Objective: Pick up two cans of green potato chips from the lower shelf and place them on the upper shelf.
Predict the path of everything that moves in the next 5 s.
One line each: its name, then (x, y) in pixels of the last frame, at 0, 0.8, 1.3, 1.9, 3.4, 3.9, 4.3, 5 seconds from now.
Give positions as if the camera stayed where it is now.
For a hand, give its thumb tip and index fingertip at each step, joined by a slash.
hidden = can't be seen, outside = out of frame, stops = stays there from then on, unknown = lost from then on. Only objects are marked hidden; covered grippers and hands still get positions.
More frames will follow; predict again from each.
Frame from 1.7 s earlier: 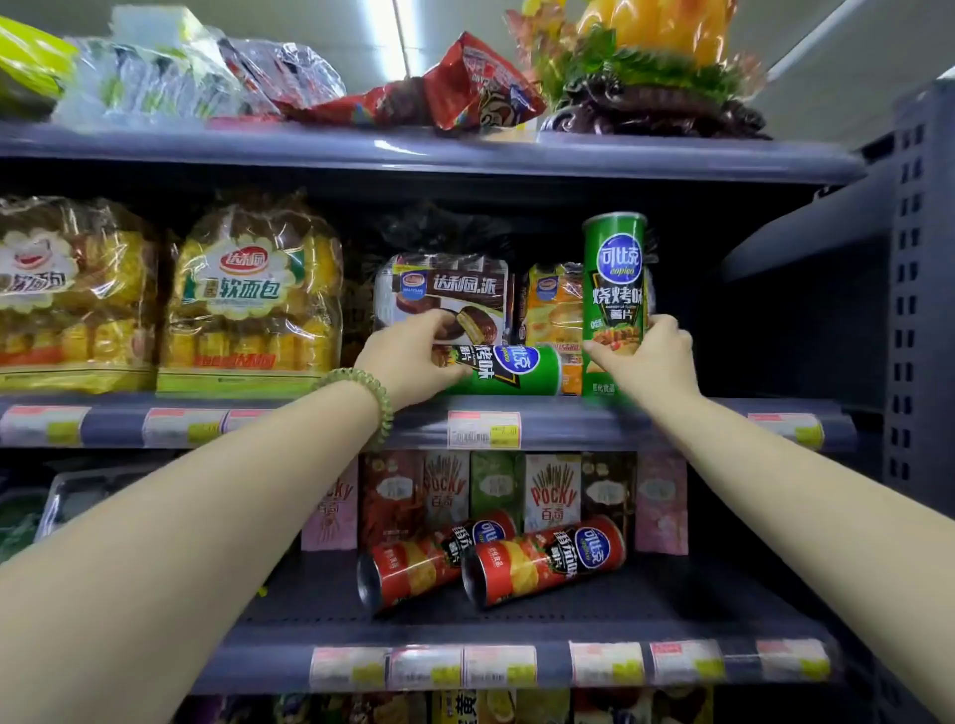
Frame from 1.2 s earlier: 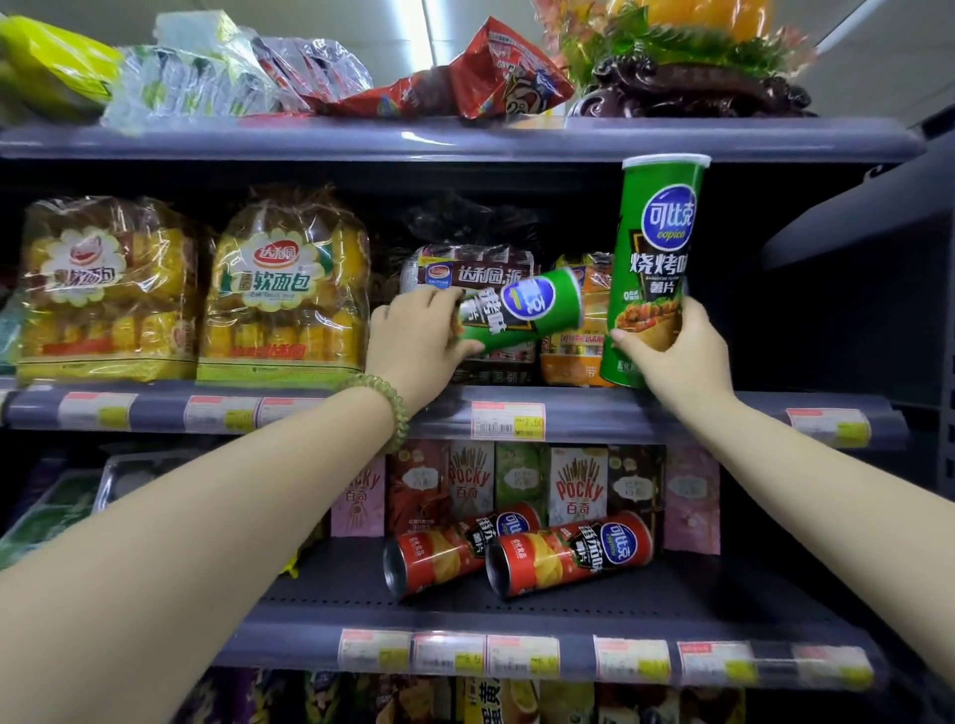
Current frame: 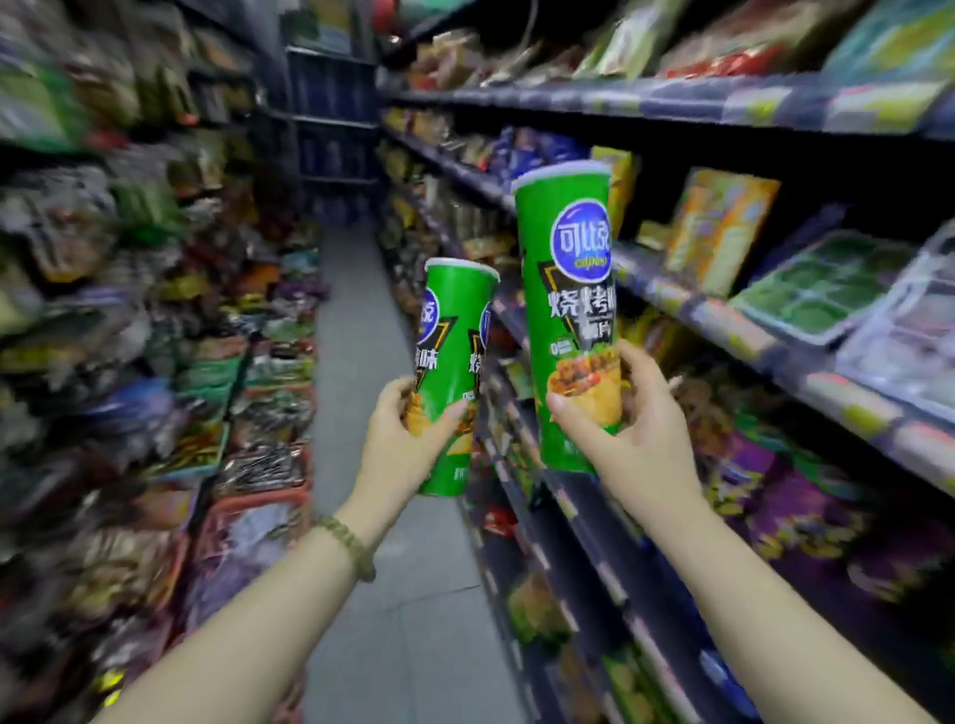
green potato chip can: (449, 376) (376, 276) (343, 226) (353, 179) (352, 139) (379, 122) (394, 114) (412, 79)
green potato chip can: (571, 316) (427, 205) (371, 175) (380, 150) (368, 122) (382, 110) (385, 103) (404, 78)
left hand: (463, 411)/(436, 386) (392, 291)/(363, 280) (355, 242)/(334, 229) (361, 190)/(347, 181) (357, 144)/(349, 138) (376, 123)/(376, 120) (384, 114)/(390, 111) (396, 85)/(407, 85)
right hand: (548, 401)/(591, 339) (416, 248)/(436, 223) (363, 202)/(378, 188) (373, 169)/(385, 160) (362, 134)/(370, 128) (374, 120)/(383, 114) (377, 113)/(385, 107) (396, 91)/(404, 86)

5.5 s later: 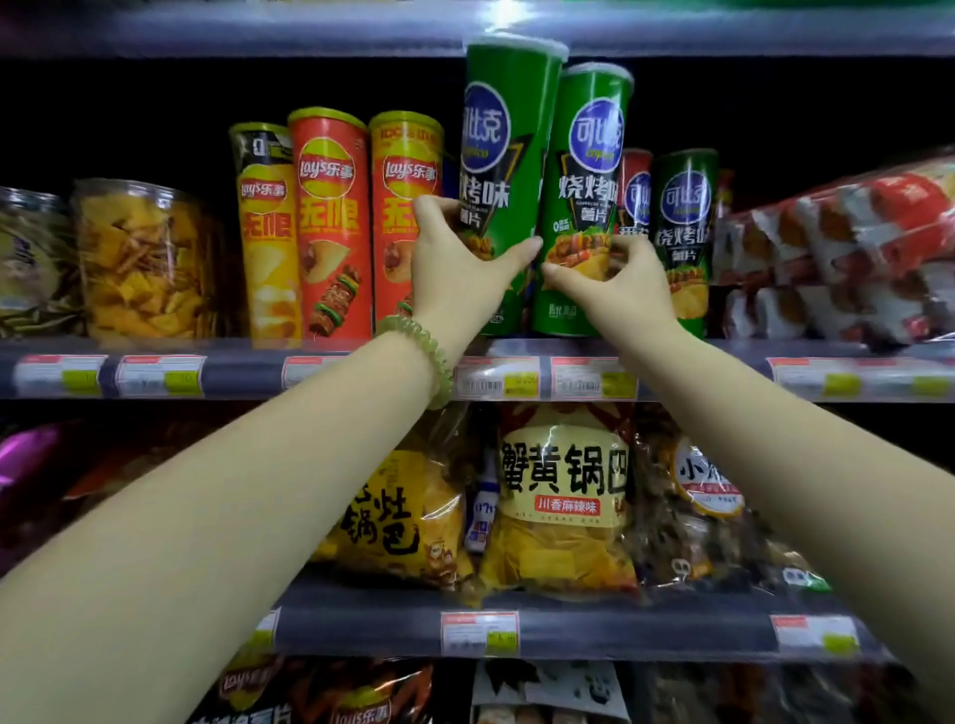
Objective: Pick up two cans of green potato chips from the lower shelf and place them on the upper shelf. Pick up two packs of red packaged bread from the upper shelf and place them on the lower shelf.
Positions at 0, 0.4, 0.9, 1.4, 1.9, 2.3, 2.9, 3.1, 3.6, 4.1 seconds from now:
green potato chip can: (500, 187) (493, 214) (484, 219) stops
green potato chip can: (582, 202) (565, 228) (560, 223) stops
red pack of bread: (843, 227) (843, 227) (843, 227) (843, 227) (843, 227) (843, 227) (921, 206) (910, 205) (866, 153) (881, 177)
red pack of bread: (836, 311) (836, 311) (836, 311) (836, 311) (836, 311) (836, 311) (836, 311) (836, 311) (886, 266) outside
left hand: (530, 243)/(461, 212) (538, 262)/(461, 182) (517, 274)/(458, 190) (504, 280)/(459, 200) (566, 272)/(539, 212) (824, 261)/(781, 194) (940, 263)/(873, 157) (915, 269)/(870, 176) (886, 205)/(823, 134) (908, 238)/(830, 177)
right hand: (543, 266)/(603, 236) (536, 281)/(592, 264) (535, 285)/(589, 255) (530, 286)/(588, 256) (649, 262)/(691, 238) (938, 264)/outside outside outside outside outside

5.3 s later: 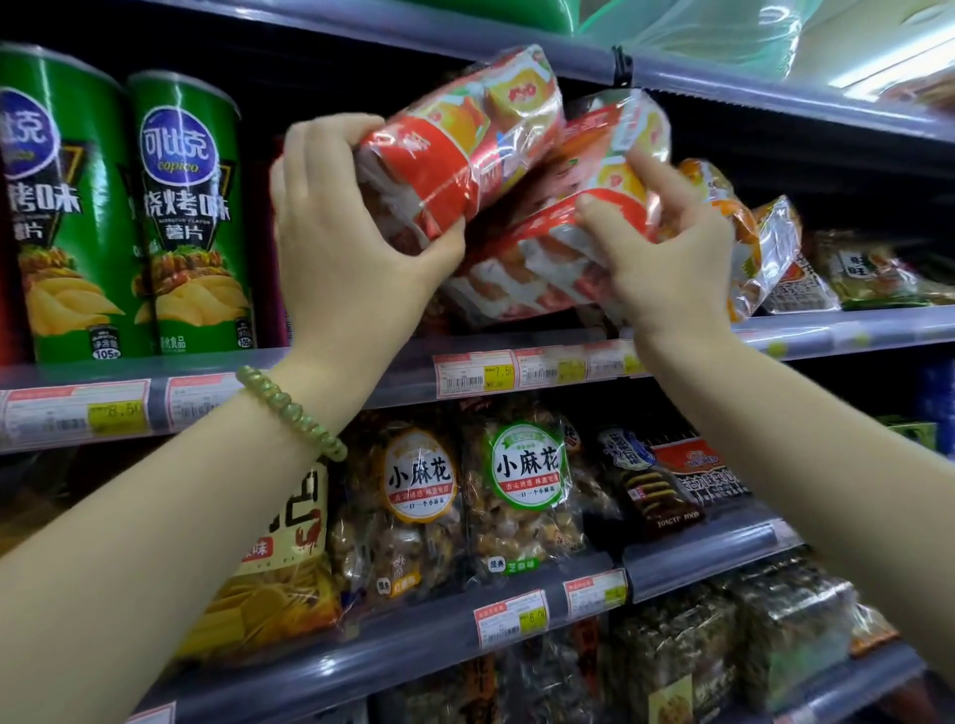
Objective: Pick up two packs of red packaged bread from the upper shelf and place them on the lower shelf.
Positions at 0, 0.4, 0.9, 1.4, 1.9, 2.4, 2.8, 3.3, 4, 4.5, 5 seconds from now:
red pack of bread: (460, 146) (505, 207) (501, 230) (501, 208) (835, 446) outside outside outside outside outside outside
red pack of bread: (567, 216) (648, 235) (651, 249) (717, 199) outside outside hidden hidden outside outside outside
left hand: (455, 215)/(376, 150) (566, 317)/(468, 247) (483, 251)/(482, 251) (481, 297)/(399, 215) (689, 492)/(631, 421) outside outside outside outside outside outside
right hand: (580, 198)/(622, 156) (646, 275)/(708, 209) (625, 241)/(703, 217) (694, 259)/(808, 189) outside outside unknown

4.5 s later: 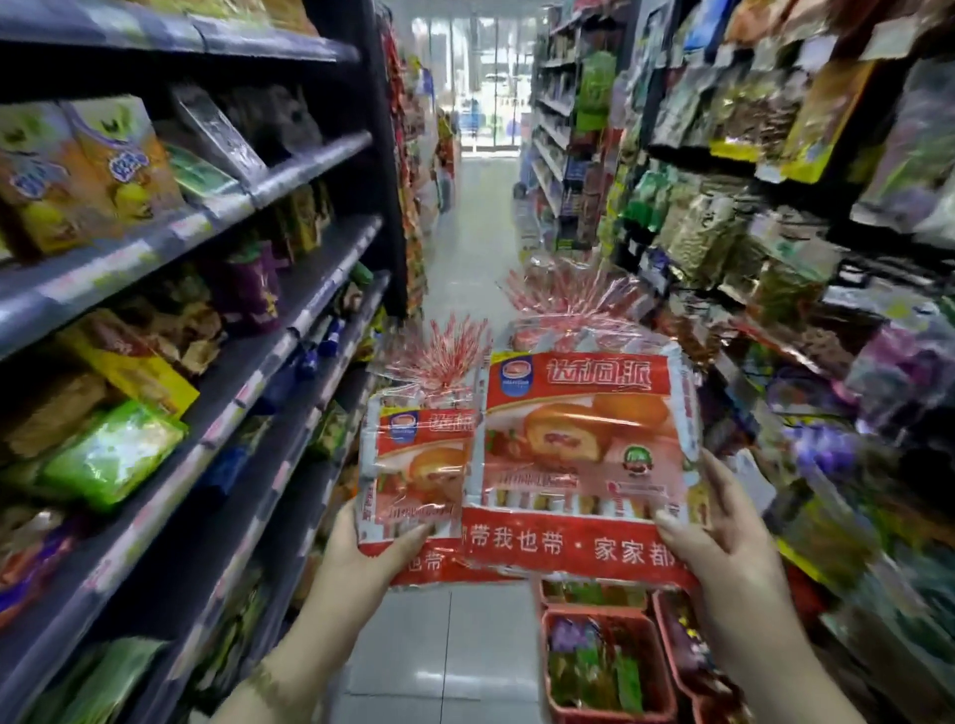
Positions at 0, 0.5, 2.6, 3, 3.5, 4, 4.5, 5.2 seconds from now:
red pack of bread: (422, 481) (403, 293) hidden outside outside outside hidden hidden
red pack of bread: (582, 455) (484, 249) hidden outside outside outside outside outside
left hand: (433, 530)/(396, 493) (416, 311)/(393, 307) unknown
right hand: (655, 526)/(703, 452) (515, 267)/(540, 248) unknown

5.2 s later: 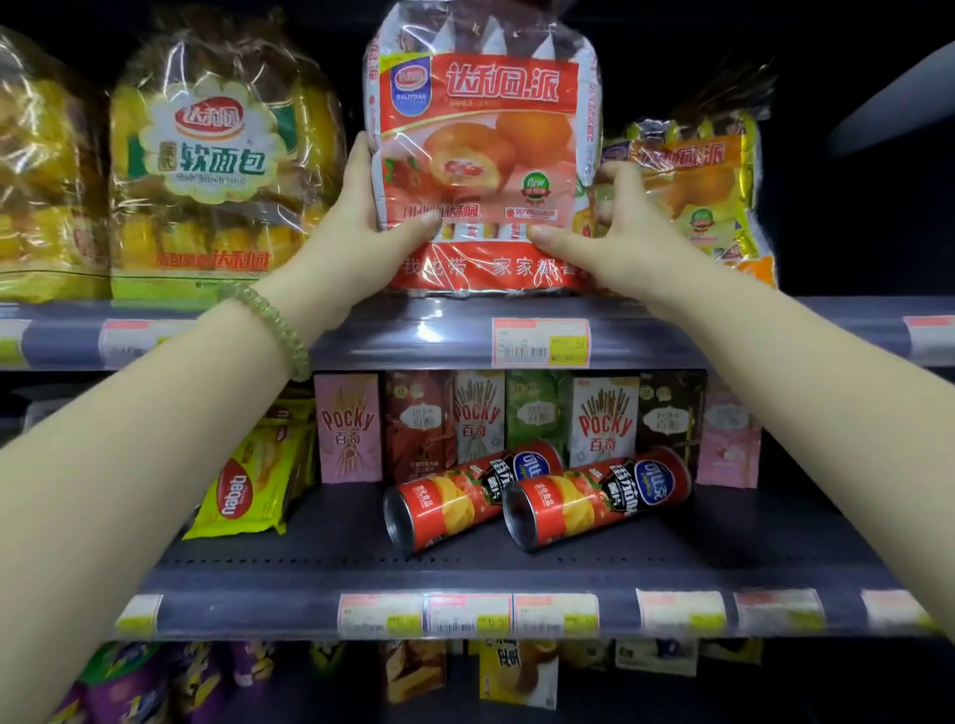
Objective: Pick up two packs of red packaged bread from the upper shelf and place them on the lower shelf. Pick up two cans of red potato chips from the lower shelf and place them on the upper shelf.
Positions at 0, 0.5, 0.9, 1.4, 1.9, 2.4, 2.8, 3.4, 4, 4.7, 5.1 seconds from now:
red pack of bread: (482, 157) (485, 157) (485, 160) (488, 168) (493, 167) (480, 211) stops
red potato chip can: (470, 496) (470, 496) (470, 496) (470, 496) (470, 496) (470, 496) (470, 496) (476, 493) (467, 504) (472, 472) (469, 456)
left hand: (439, 214)/(380, 137) (442, 247)/(351, 109) (445, 246)/(366, 108) (424, 170)/(371, 114) (435, 210)/(361, 123) (379, 411)/(354, 349) (376, 510)/(360, 462) (451, 505)/(430, 471) (484, 495)/(440, 468) (483, 485)/(448, 454) (476, 477)/(440, 443)
right hand: (532, 231)/(584, 176) (538, 283)/(568, 189) (526, 278)/(559, 194) (555, 220)/(561, 209) (570, 221)/(600, 187) (520, 422)/(520, 380) (509, 516)/(520, 474) (528, 511)/(547, 473) (570, 481)/(635, 473) (555, 470)/(617, 464) (557, 465)/(631, 446)

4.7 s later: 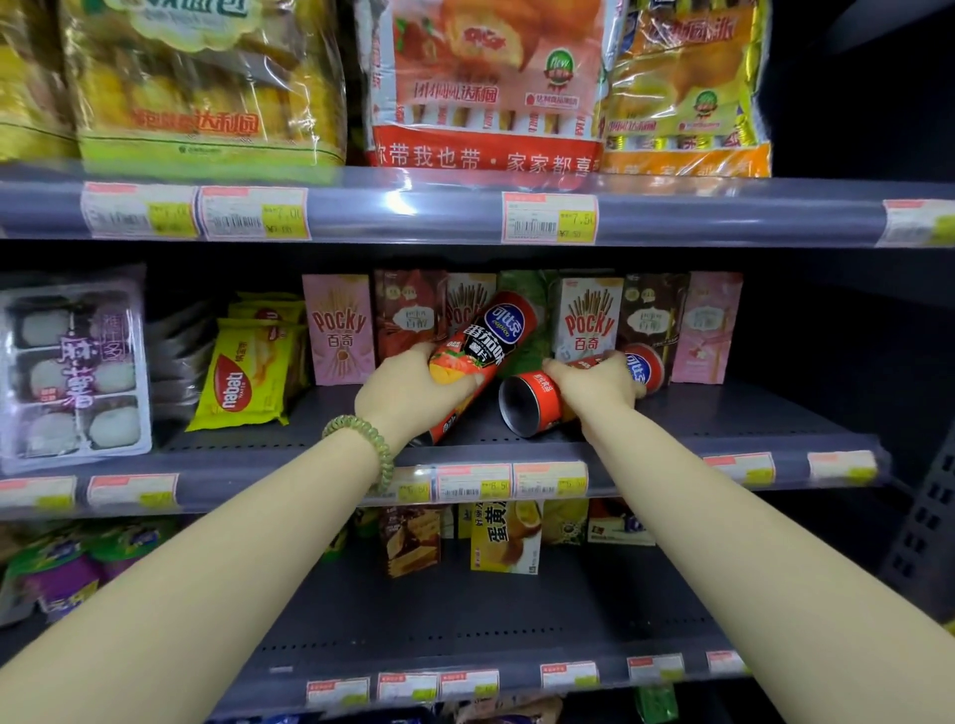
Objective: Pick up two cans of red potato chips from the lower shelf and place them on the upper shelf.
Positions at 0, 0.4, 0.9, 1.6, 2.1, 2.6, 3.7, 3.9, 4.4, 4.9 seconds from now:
red potato chip can: (470, 363) (468, 346) (502, 343) (463, 438) outside hidden hidden hidden hidden hidden
red potato chip can: (582, 388) (584, 373) (555, 387) (551, 450) (118, 545) hidden hidden hidden hidden hidden
left hand: (483, 370)/(446, 347) (478, 360)/(440, 334) (517, 354)/(476, 337) (470, 487)/(444, 418) outside unknown
right hand: (548, 359)/(604, 356) (552, 351)/(619, 337) (537, 381)/(563, 368) (550, 479)/(538, 442) (100, 634)/(144, 523) unknown

